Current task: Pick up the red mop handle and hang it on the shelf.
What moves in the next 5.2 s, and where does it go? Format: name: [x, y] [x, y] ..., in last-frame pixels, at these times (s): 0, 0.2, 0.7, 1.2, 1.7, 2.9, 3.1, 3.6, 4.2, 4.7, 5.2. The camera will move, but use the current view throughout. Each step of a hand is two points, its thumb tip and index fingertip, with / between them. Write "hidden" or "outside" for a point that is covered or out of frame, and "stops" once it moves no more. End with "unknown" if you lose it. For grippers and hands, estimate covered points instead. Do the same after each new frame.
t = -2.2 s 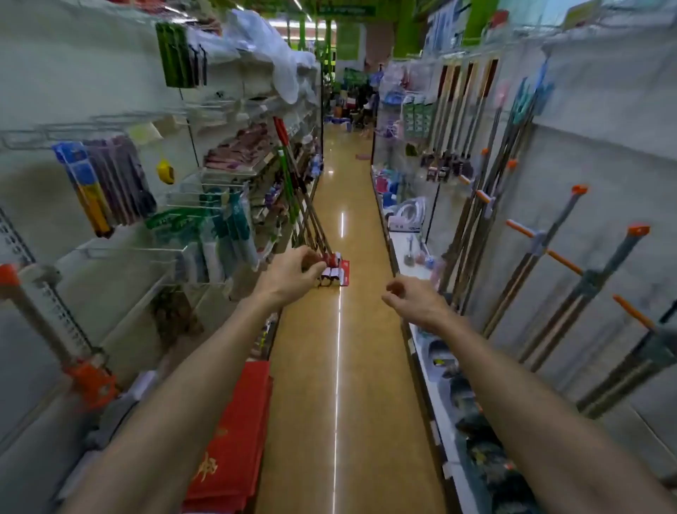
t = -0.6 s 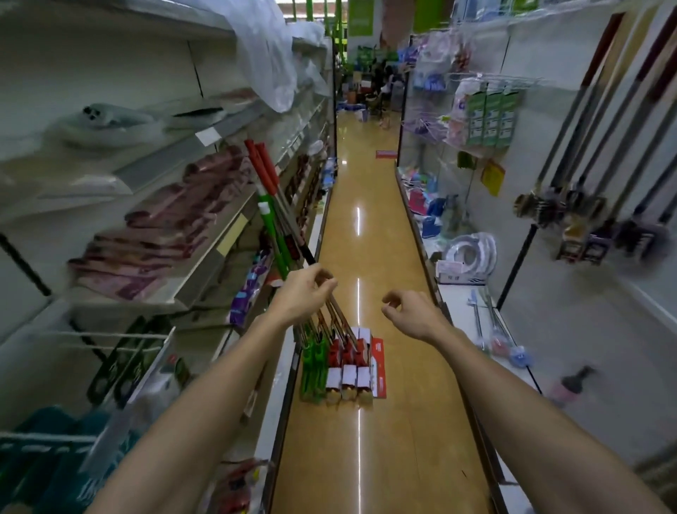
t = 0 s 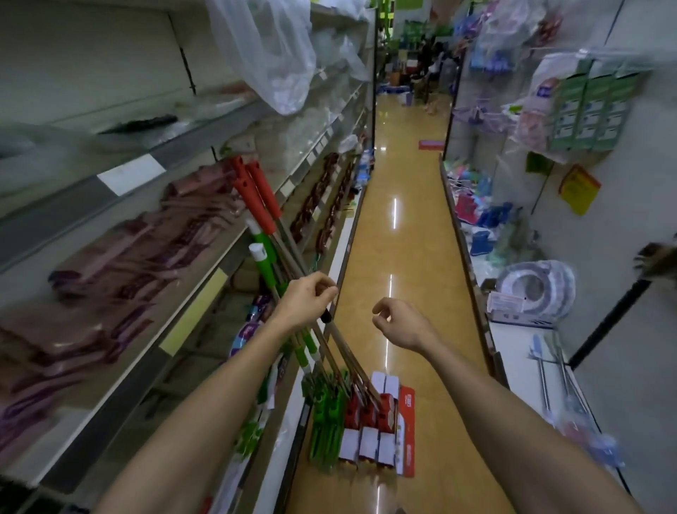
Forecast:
red-handled mop with black foam grip: [324, 314] [324, 314] [324, 314] [341, 318] [378, 326] [339, 290] [307, 321] outside hidden hidden hidden
left hand: [335, 287]/[335, 287] [330, 258]/[330, 260] [245, 189]/[236, 193] [303, 181]/[301, 190] [384, 179]/[373, 191] outside outside unknown
right hand: [373, 317]/[373, 311] [364, 279]/[362, 279] [329, 248]/[325, 250] [317, 252]/[318, 248] [351, 242]/[359, 245] [309, 147]/[341, 144] [257, 180]/[292, 178] unknown

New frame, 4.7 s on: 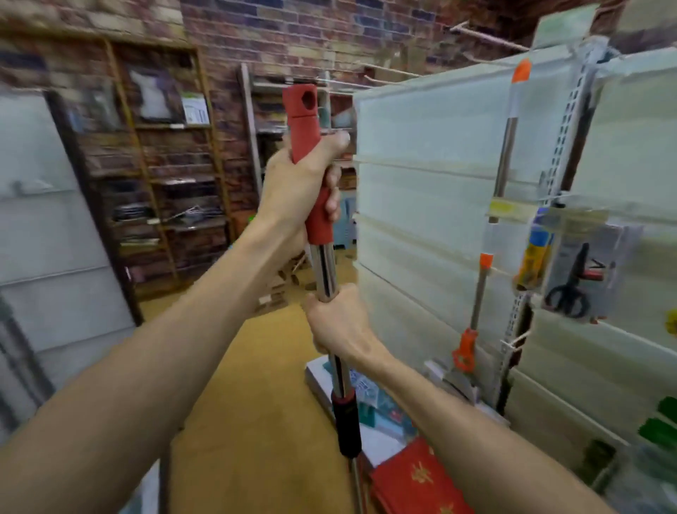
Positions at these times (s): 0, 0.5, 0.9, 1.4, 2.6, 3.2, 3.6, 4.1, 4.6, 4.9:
red-handled mop with black foam grip: [346, 424] [248, 318] [208, 278] [210, 240] [294, 190] [307, 183] [313, 185] [328, 190] [344, 187] [350, 185]
left hand: [348, 141]/[331, 163] [217, 134]/[207, 146] [173, 136]/[168, 145] [197, 130]/[192, 136] [308, 111]/[306, 117] [326, 103]/[321, 108] [332, 106]/[326, 112] [347, 106]/[348, 113] [362, 108]/[363, 114] [367, 109]/[368, 114]
right hand: [311, 303]/[320, 309] [210, 250]/[217, 250] [176, 226]/[177, 227] [195, 198]/[196, 199] [304, 158]/[302, 159] [324, 147]/[321, 149] [330, 148]/[326, 151] [346, 156]/[343, 156] [359, 156]/[356, 155] [364, 156]/[361, 156]

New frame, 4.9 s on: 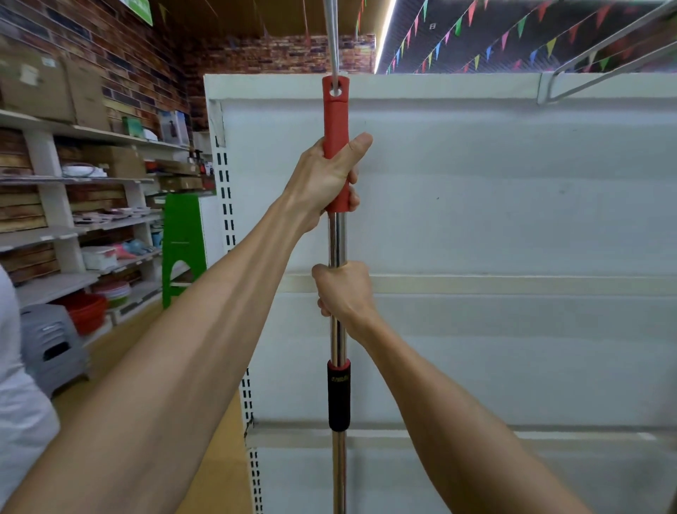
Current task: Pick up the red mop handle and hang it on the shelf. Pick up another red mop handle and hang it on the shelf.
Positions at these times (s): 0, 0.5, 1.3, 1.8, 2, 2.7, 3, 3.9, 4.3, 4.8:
left hand: [370, 133]/[353, 152] [315, 211]/[315, 218] unknown
right hand: [322, 279]/[325, 284] [340, 354]/[346, 356] unknown

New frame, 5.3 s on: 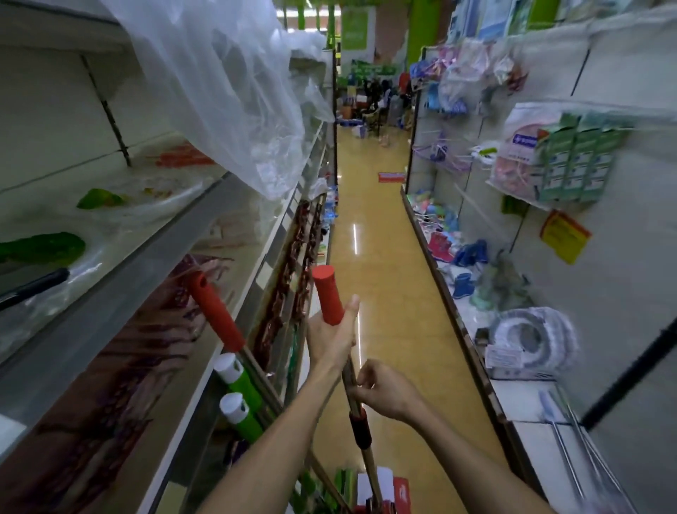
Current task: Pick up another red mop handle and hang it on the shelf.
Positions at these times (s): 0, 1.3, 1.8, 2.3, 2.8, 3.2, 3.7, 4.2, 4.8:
red-handled mop with red-and-black striped grip: [361, 428] [346, 413] outside hidden hidden hidden hidden hidden hidden
left hand: [358, 296]/[348, 321] [405, 140]/[389, 165] unknown
right hand: [348, 390]/[360, 384] [343, 355]/[377, 351] unknown

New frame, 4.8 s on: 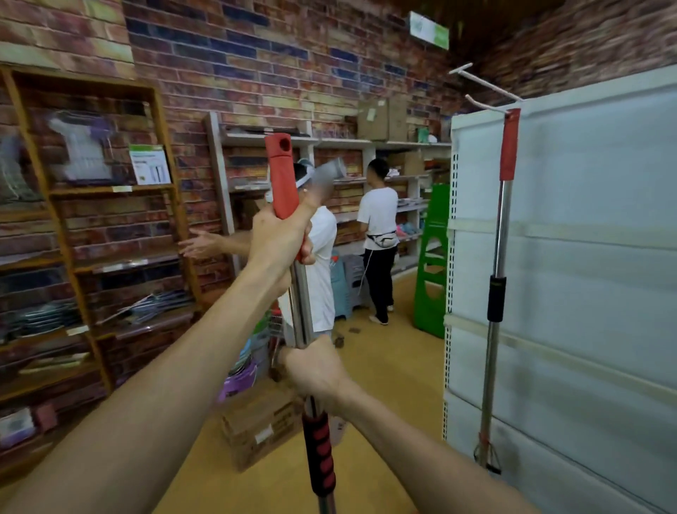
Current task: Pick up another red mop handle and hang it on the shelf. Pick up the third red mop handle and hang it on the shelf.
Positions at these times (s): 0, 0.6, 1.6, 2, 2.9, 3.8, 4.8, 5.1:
red-handled mop with red-and-black striped grip: [319, 454] [395, 328] [437, 294] [445, 290] [465, 284] hidden hidden hidden
left hand: [318, 191]/[304, 215] [429, 156]/[418, 167] [495, 138]/[483, 145] [500, 143]/[482, 153] [500, 150]/[487, 150] outside unknown
right hand: [288, 358]/[295, 363] [392, 278]/[393, 280] [452, 247]/[454, 249] [461, 245]/[460, 250] [469, 243]/[475, 253] outside unknown

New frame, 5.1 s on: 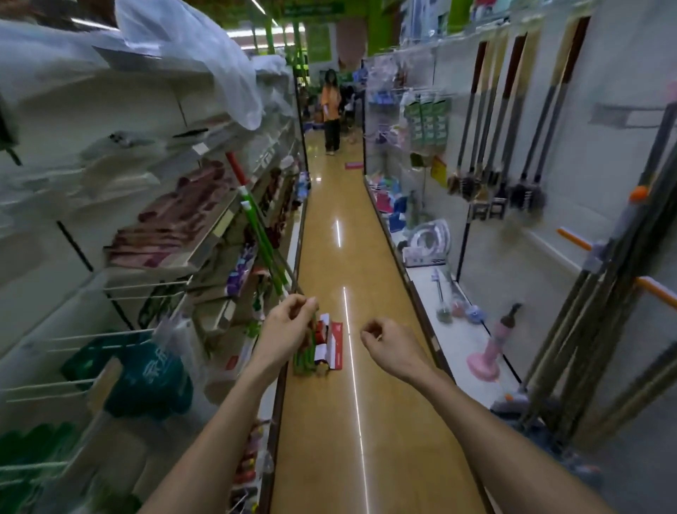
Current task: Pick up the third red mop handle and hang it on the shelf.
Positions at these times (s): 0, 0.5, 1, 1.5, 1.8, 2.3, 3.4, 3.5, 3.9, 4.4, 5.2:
red-handled mop with red-and-black striped grip: [271, 244] [271, 244] [271, 244] [275, 257] [279, 260] [304, 246] [269, 247] [264, 250] [249, 280] [273, 373] outside
left hand: [314, 296]/[318, 312] [310, 215]/[311, 224] [276, 188]/[277, 193] [245, 165]/[237, 168] [251, 159]/[249, 164] [295, 135]/[293, 145] [251, 96]/[251, 103] [243, 95]/[244, 102] [210, 92]/[221, 100] [218, 94]/[246, 107] unknown
right hand: [362, 331]/[358, 334] [337, 241]/[334, 244] [299, 216]/[296, 218] [277, 194]/[276, 195] [282, 188]/[281, 189] [287, 177]/[290, 170] [249, 165]/[255, 164] [243, 166]/[253, 165] [239, 182]/[248, 186] [304, 242]/[300, 246] unknown

